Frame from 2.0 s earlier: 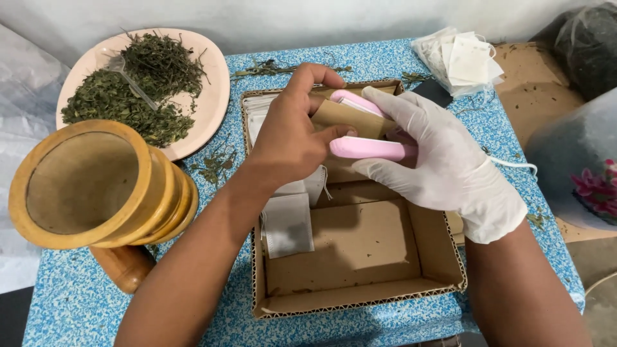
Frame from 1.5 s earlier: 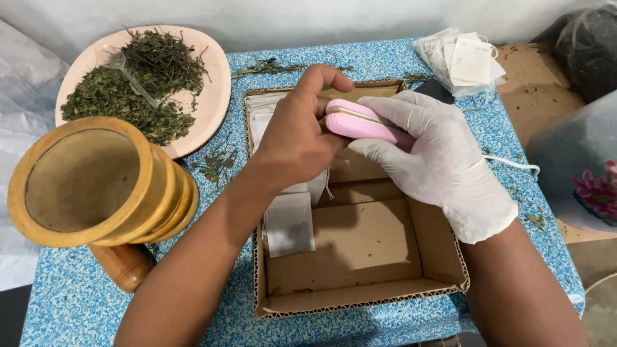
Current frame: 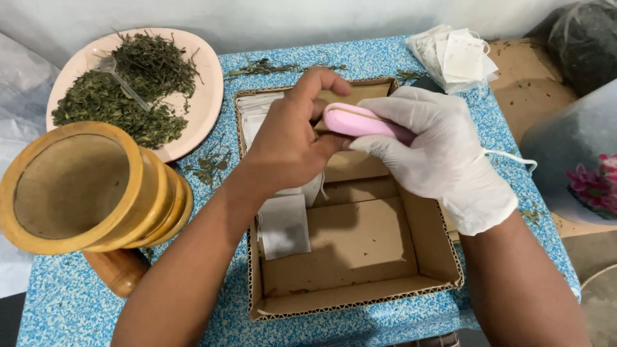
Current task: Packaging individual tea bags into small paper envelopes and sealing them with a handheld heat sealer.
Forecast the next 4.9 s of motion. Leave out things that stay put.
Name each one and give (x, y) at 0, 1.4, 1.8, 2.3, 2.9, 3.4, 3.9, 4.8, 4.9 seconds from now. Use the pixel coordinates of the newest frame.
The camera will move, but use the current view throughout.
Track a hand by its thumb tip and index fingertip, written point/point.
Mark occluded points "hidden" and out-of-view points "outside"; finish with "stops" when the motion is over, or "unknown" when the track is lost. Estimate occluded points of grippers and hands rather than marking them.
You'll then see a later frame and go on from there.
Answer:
pink handheld heat sealer: (374, 123) (380, 121) (380, 125) (375, 116) (379, 118) (384, 114) (385, 119) (361, 117) (362, 115)
brown paper envelope: (343, 149) (348, 150) (349, 152) (345, 144) (349, 142) (348, 135) (350, 140) (338, 143) (339, 141)
left hand: (353, 138)/(349, 96) (358, 137)/(369, 119) (365, 137)/(367, 110) (352, 119)/(352, 101) (350, 128)/(351, 93) (347, 127)/(345, 90) (357, 126)/(356, 101) (351, 122)/(340, 113) (351, 119)/(340, 110)
right hand: (351, 138)/(350, 107) (355, 137)/(359, 103) (359, 139)/(362, 107) (359, 131)/(366, 109) (372, 140)/(382, 100) (375, 135)/(382, 99) (375, 135)/(376, 116) (346, 137)/(359, 86) (346, 140)/(358, 80)

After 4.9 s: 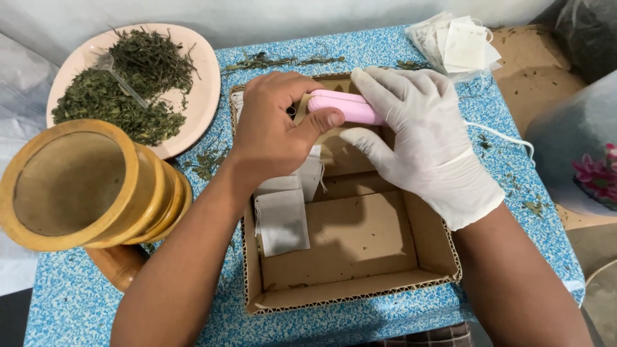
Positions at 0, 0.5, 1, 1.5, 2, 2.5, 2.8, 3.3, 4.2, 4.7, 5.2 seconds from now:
pink handheld heat sealer: (359, 108) (360, 92) (377, 91) (384, 96) (386, 98) (384, 95) (371, 92) (346, 94) (350, 102) (357, 109) (379, 107)
brown paper envelope: (335, 135) (331, 118) (328, 117) (333, 121) (334, 122) (332, 121) (333, 123) (327, 126) (326, 131) (333, 133) (343, 128)
white filled tea bag: (308, 175) (308, 175) (308, 175) (304, 178) (289, 181) hidden hidden hidden hidden hidden hidden
left hand: (347, 113)/(337, 103) (333, 98)/(323, 91) (332, 91)/(326, 88) (338, 103)/(330, 90) (337, 106)/(331, 90) (336, 98)/(331, 84) (336, 97)/(332, 89) (339, 103)/(328, 94) (333, 113)/(321, 92) (339, 123)/(334, 99) (343, 125)/(341, 94)
right hand: (343, 133)/(355, 73) (355, 116)/(364, 76) (360, 179)/(349, 183) (339, 193)/(337, 203) (333, 190)/(321, 195) (392, 163)/(358, 163) (358, 95)/(371, 37) (343, 102)/(348, 82) (344, 115)/(344, 85) (346, 124)/(353, 92) (369, 116)/(378, 96)

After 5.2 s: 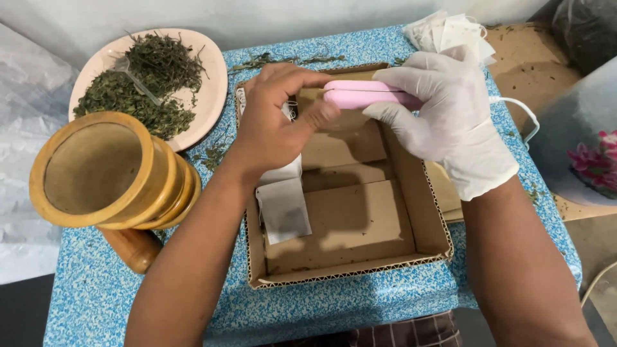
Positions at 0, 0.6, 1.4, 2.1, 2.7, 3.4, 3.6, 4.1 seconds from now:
pink handheld heat sealer: (372, 94) (368, 104) (347, 99) (362, 95) (355, 101) (351, 103) (352, 102) (357, 99)
brown paper envelope: (339, 116) (342, 124) (329, 128) (341, 124) (338, 137) (336, 138) (336, 137) (332, 125)
left hand: (337, 109)/(336, 83) (342, 120)/(337, 90) (336, 113)/(328, 98) (339, 131)/(333, 84) (345, 125)/(335, 91) (346, 126)/(333, 102) (339, 113)/(331, 100) (338, 114)/(331, 96)
right hand: (363, 103)/(371, 84) (373, 108)/(368, 98) (344, 108)/(353, 75) (364, 96)/(364, 84) (357, 97)/(367, 105) (354, 101)/(368, 108) (353, 101)/(369, 108) (351, 109)/(362, 83)

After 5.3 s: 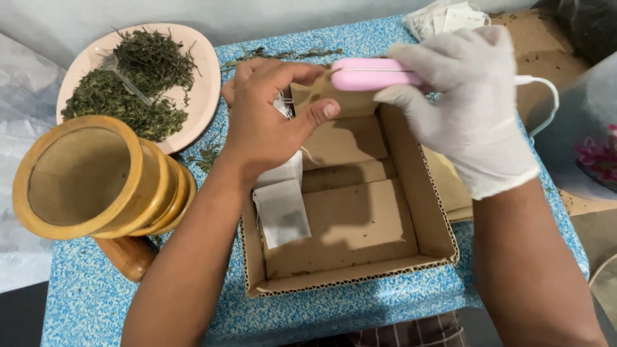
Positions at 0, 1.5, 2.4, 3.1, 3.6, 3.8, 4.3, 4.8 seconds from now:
pink handheld heat sealer: (384, 74) (401, 29) (470, 127) (477, 121) (482, 120) stops
brown paper envelope: (333, 98) (351, 69) (351, 69) (351, 69) (351, 69) (351, 69) (351, 69) (338, 75)
left hand: (338, 113)/(325, 75) (341, 68)/(317, 13) (446, 129)/(452, 102) (458, 126)/(460, 92) (450, 127)/(462, 108) (419, 97)/(436, 49) (330, 103)/(328, 47) (314, 98)/(308, 59)
right hand: (372, 95)/(387, 52) (382, 57)/(403, 11) (445, 146)/(484, 129) (451, 147)/(484, 125) (461, 135)/(495, 117) (444, 120)/(465, 84) (358, 82)/(358, 36) (346, 54)/(340, 17)

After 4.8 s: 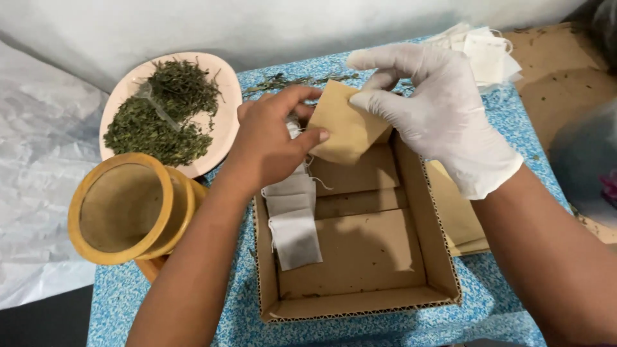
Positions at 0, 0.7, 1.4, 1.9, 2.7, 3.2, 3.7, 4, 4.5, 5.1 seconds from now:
brown paper envelope: (453, 207) (453, 207) (453, 207) (453, 207) (453, 207) (453, 207) (453, 207) (453, 207) (465, 222) (471, 207)
left hand: (327, 132)/(322, 95) (332, 131)/(329, 117) (287, 121)/(292, 113) (307, 127)/(299, 105) (340, 144)/(349, 150) (415, 152)/(415, 156) (472, 185)/(460, 162) (466, 179)/(457, 159) (460, 153)/(460, 141) (456, 145)/(450, 160)
right hand: (357, 96)/(352, 63) (379, 119)/(374, 112) (376, 129)/(376, 89) (389, 115)/(382, 80) (400, 147)/(406, 131) (428, 156)/(432, 139) (476, 209)/(480, 184) (468, 219)/(472, 179) (471, 214)/(478, 175) (468, 219)/(484, 176)

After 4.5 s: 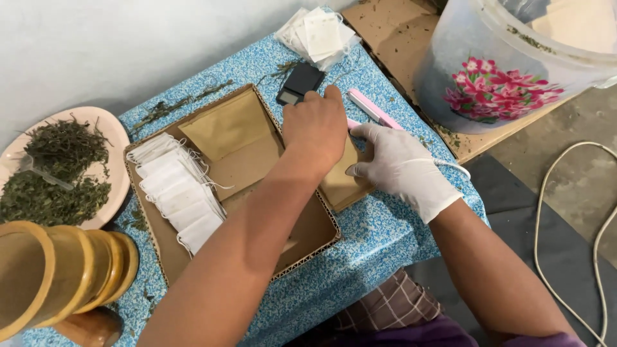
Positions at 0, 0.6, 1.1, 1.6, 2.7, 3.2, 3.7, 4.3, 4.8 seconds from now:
brown paper envelope: (342, 173) (338, 159) (336, 119) (245, 142) (206, 156) (216, 159) (202, 157) (204, 161) (207, 144)
left hand: (330, 119)/(327, 108) (320, 113)/(323, 128) (315, 87)/(311, 104) (219, 114)/(204, 137) (264, 179)/(134, 106) (250, 197)/(189, 109) (233, 190)/(205, 139) (220, 188)/(198, 145) (240, 182)/(186, 103)
right hand: (354, 166)/(350, 132) (351, 170)/(354, 131) (355, 144)/(360, 110) (269, 135)/(255, 101) (213, 154)/(208, 129) (223, 160)/(193, 114) (214, 150)/(199, 105) (218, 145)/(208, 118) (235, 121)/(217, 92)

